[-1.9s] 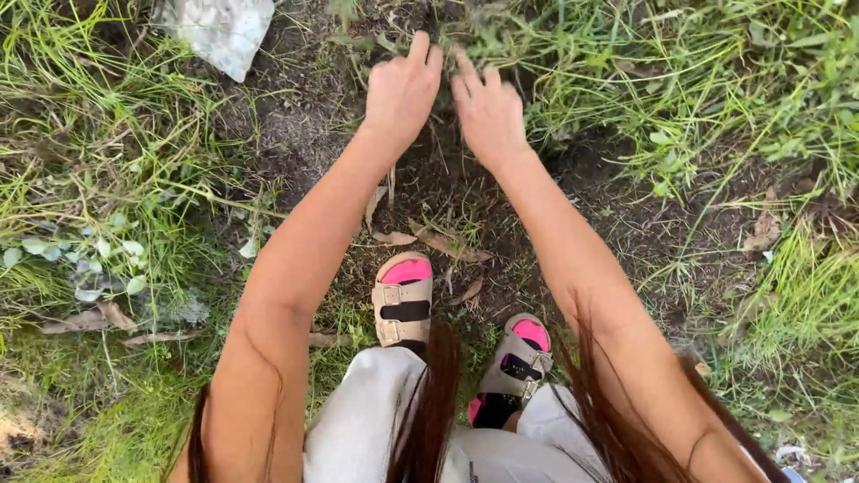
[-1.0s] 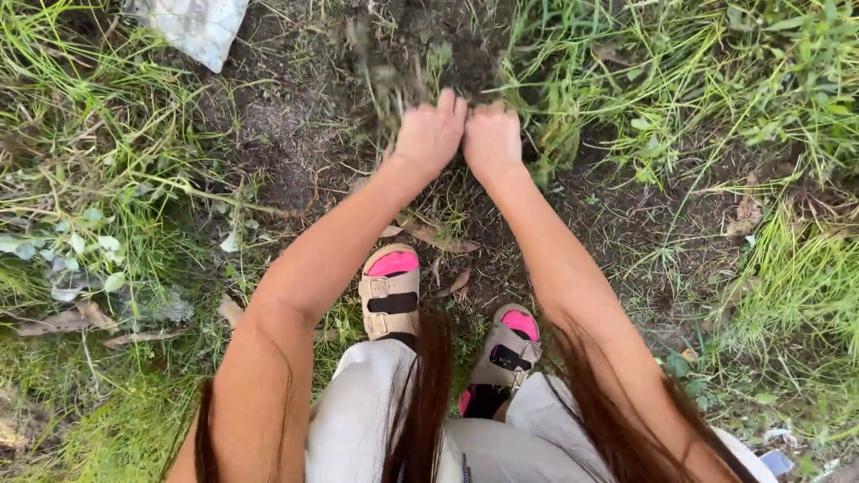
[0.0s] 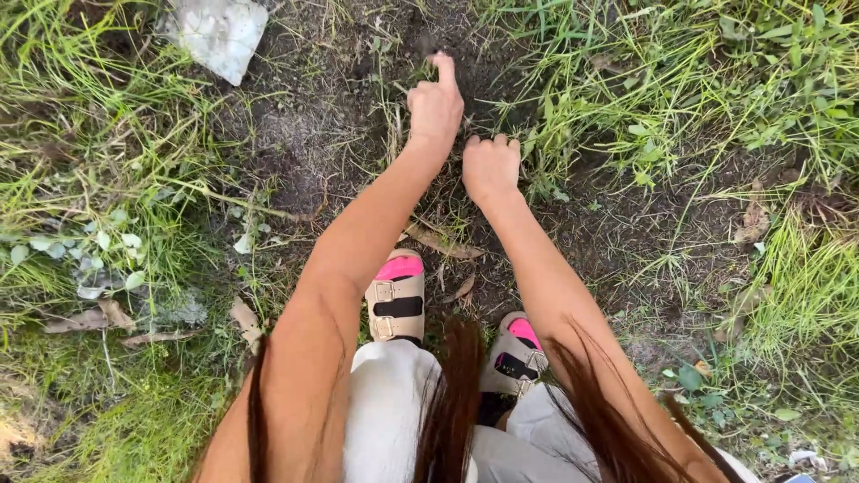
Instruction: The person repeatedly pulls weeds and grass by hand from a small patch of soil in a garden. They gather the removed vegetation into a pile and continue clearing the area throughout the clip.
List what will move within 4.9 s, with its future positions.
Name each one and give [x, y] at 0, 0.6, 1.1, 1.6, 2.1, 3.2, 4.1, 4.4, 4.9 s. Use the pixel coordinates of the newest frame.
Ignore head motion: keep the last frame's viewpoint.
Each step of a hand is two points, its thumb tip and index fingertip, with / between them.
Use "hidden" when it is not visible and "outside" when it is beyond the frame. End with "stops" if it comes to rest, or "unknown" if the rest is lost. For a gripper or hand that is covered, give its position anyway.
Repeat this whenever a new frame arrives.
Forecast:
bunch of weeds with soil-covered roots: [409, 110] [424, 120] [411, 58] [401, 105] [378, 72] [370, 44] [368, 125] [325, 115] [338, 121]
left hand: [432, 102]/[439, 64] [453, 104]/[452, 110] [427, 38]/[429, 18] [426, 97]/[427, 94] [406, 61]/[392, 31] [399, 37]/[381, 4] [375, 103]/[379, 102] [333, 99]/[326, 59] [339, 93]/[338, 95]
right hand: [479, 161]/[479, 154] [473, 148]/[481, 146] [472, 134]/[472, 127] [475, 144]/[467, 124] [462, 145]/[455, 125] [457, 123]/[449, 96] [440, 133]/[434, 114] [392, 126]/[387, 121] [405, 127]/[403, 125]

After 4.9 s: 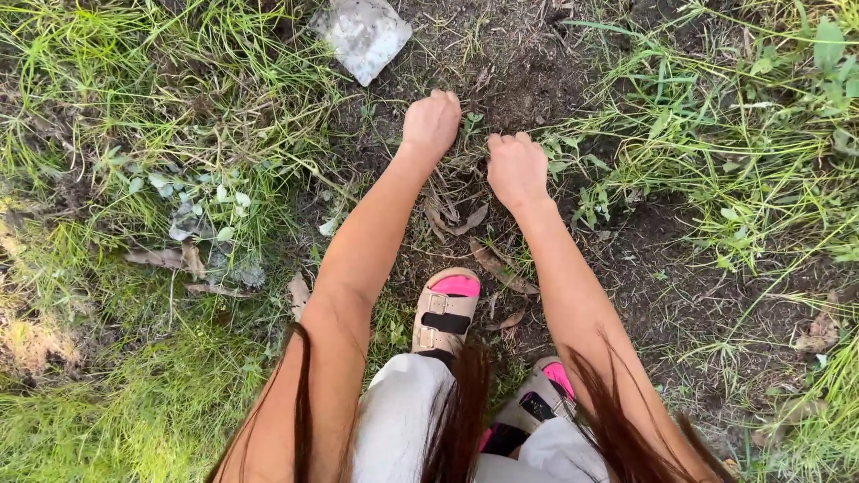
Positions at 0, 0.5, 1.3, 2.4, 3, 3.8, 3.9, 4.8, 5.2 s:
bunch of weeds with soil-covered roots: [436, 134] [459, 131] [460, 129] [449, 116] [459, 124] [452, 117] [452, 126] [462, 111] [494, 145]
left hand: [445, 110]/[443, 111] [473, 108]/[485, 85] [476, 102]/[476, 107] [455, 83]/[452, 87] [450, 102]/[459, 67] [438, 94]/[427, 87] [448, 111]/[436, 109] [451, 85]/[441, 75] [473, 139]/[479, 131]
right hand: [499, 155]/[497, 153] [520, 143]/[514, 134] [514, 145]/[508, 138] [504, 146]/[500, 143] [512, 146]/[512, 139] [507, 153]/[514, 152] [516, 156]/[517, 154] [511, 157]/[518, 155] [538, 142]/[530, 138]

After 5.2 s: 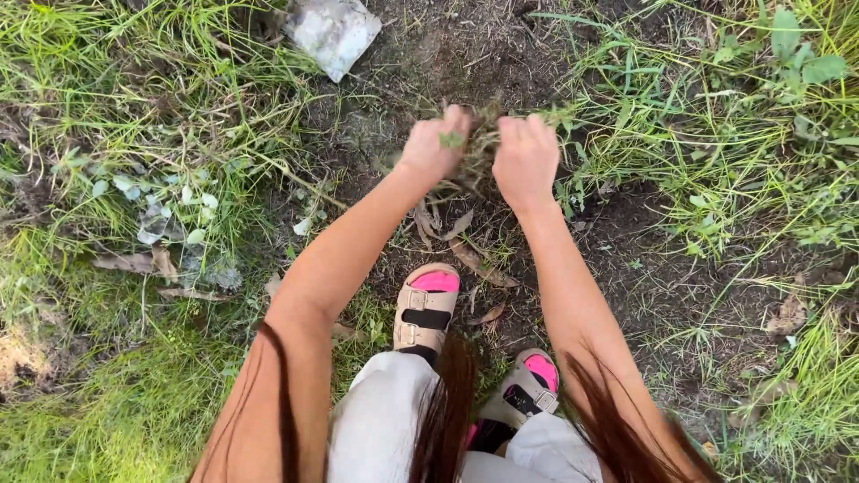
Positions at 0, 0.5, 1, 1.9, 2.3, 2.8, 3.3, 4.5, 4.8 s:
bunch of weeds with soil-covered roots: [470, 141] [467, 118] [465, 144] [485, 76] [460, 144] [456, 179] [498, 143] [476, 223] [506, 146]
left hand: [449, 135]/[455, 127] [463, 74]/[460, 53] [465, 127]/[470, 119] [439, 96]/[438, 69] [443, 160]/[449, 148] [421, 194]/[425, 186] [481, 143]/[496, 122] [448, 226]/[467, 203] [478, 141]/[487, 129]
right hand: [512, 136]/[504, 133] [514, 154]/[514, 148] [513, 173]/[506, 166] [530, 97]/[531, 82] [521, 175]/[521, 153] [488, 197]/[494, 184] [532, 175]/[545, 170] [505, 245]/[500, 230] [538, 172]/[528, 175]

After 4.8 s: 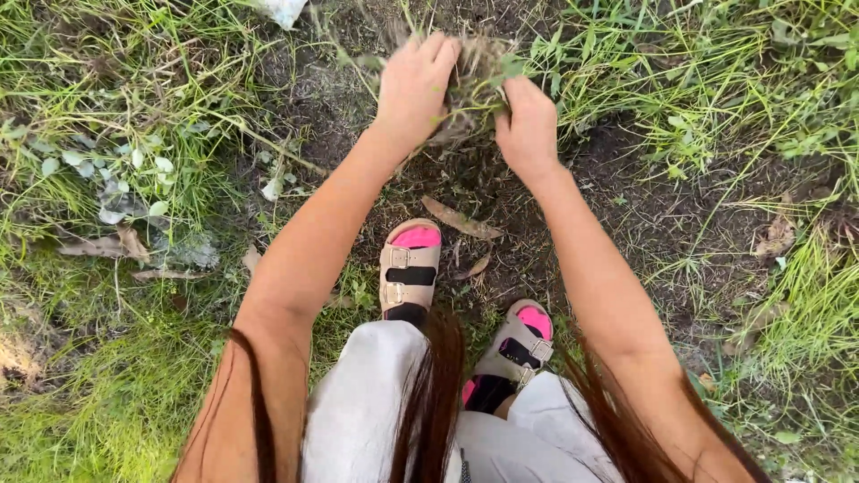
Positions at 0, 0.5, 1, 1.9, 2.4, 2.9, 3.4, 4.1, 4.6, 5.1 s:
bunch of weeds with soil-covered roots: [472, 83] [474, 132] [498, 95] hidden hidden hidden hidden hidden hidden hidden
leafy green weed clump: [570, 101] [570, 101] [570, 101] [570, 101] [570, 101] [570, 101] [570, 101] [570, 101] [570, 101] [565, 117]
left hand: [442, 81]/[450, 65] [447, 150]/[463, 136] [505, 131]/[490, 85] unknown
right hand: [508, 108]/[498, 113] [518, 147]/[501, 150] [502, 111]/[508, 84] [338, 115]/[329, 83] [537, 216]/[544, 213] [724, 240]/[719, 238] [646, 131]/[630, 97] [684, 130]/[681, 110] [692, 106]/[690, 92] [698, 114]/[696, 95]

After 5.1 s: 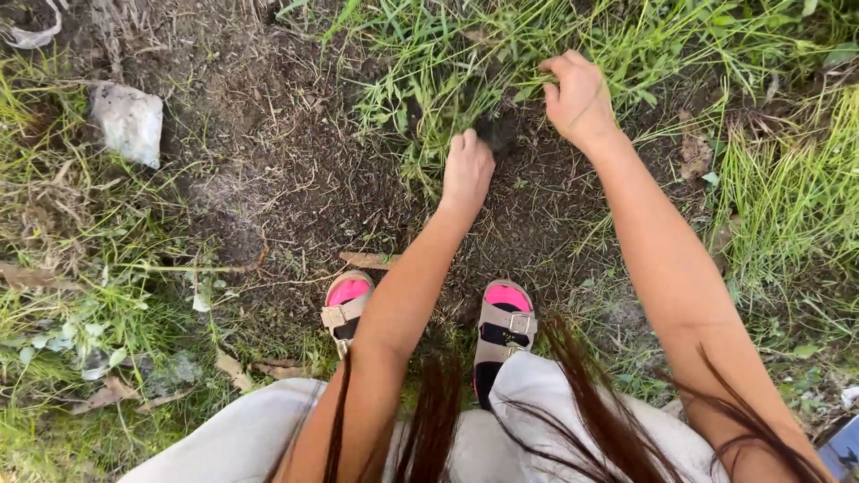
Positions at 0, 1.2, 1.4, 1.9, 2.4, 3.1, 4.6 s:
leafy green weed clump: [432, 134] [421, 141] [428, 135] [423, 136] [417, 134] [356, 143] [430, 143]
left hand: [477, 162]/[471, 155] [485, 172]/[473, 172] [486, 175]/[478, 167] [470, 129]/[459, 97] [471, 119]/[457, 110] [358, 167]/[355, 171] [445, 138]/[454, 151]
right hand: [549, 82]/[541, 64] [503, 103]/[509, 107] [513, 151]/[518, 151] [536, 136]/[538, 141] [514, 127]/[512, 124] [526, 80]/[540, 94] [452, 197]/[439, 167]

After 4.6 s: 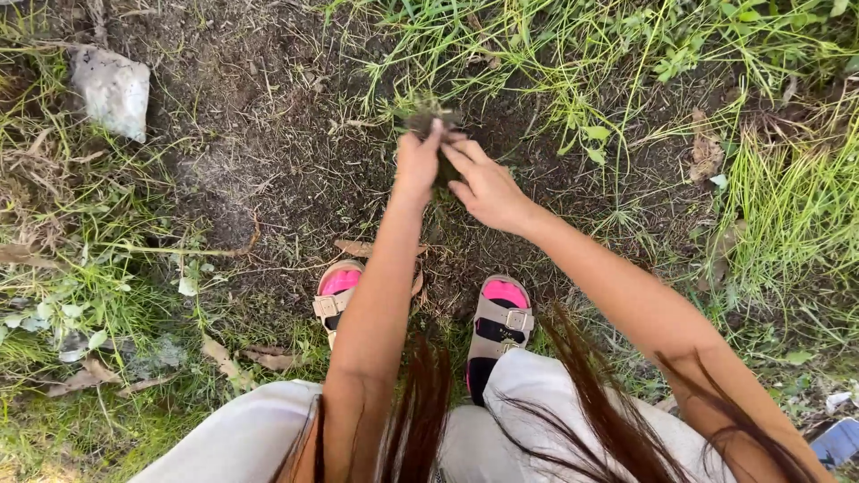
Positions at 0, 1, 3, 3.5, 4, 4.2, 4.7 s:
leafy green weed clump: [429, 123] [420, 159] hidden hidden hidden hidden hidden
small green weed with roots: hidden hidden hidden [539, 60] [539, 60] [556, 83] [540, 135]
left hand: [446, 119]/[454, 134] [432, 166]/[437, 154] [7, 191]/outside [453, 162]/[440, 141] [521, 113]/[527, 115] [543, 85]/[537, 116] [516, 133]/[519, 129]
right hand: [451, 182]/[439, 150] [479, 131]/[479, 130] [410, 148]/[406, 153] [541, 90]/[519, 70] [549, 89]/[572, 87] [566, 98]/[564, 105] [518, 169]/[516, 168]

